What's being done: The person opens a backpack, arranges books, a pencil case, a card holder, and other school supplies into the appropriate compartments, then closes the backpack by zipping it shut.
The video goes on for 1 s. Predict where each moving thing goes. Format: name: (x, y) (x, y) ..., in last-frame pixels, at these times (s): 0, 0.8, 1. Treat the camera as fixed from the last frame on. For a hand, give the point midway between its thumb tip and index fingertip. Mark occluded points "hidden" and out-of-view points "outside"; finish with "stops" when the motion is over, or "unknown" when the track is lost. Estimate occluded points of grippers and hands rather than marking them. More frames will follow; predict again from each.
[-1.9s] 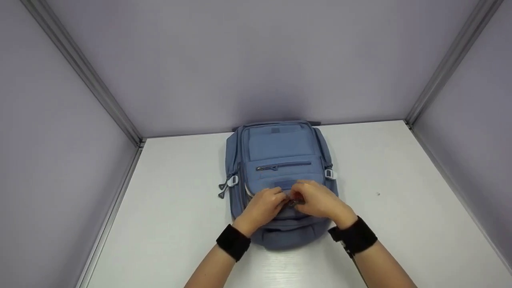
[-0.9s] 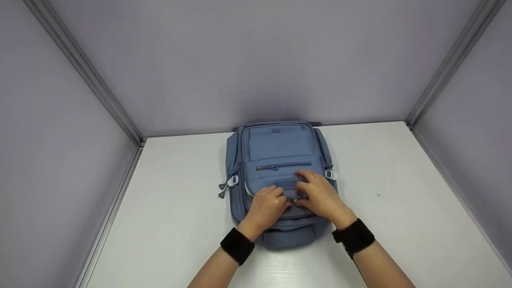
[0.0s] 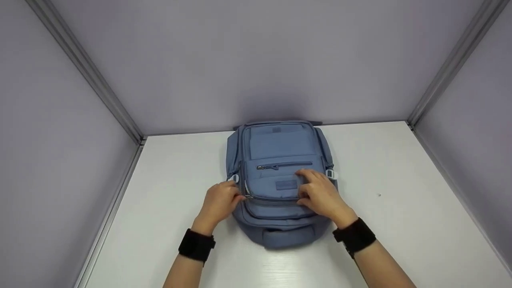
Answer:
left hand: (244, 195) (235, 173) (236, 170)

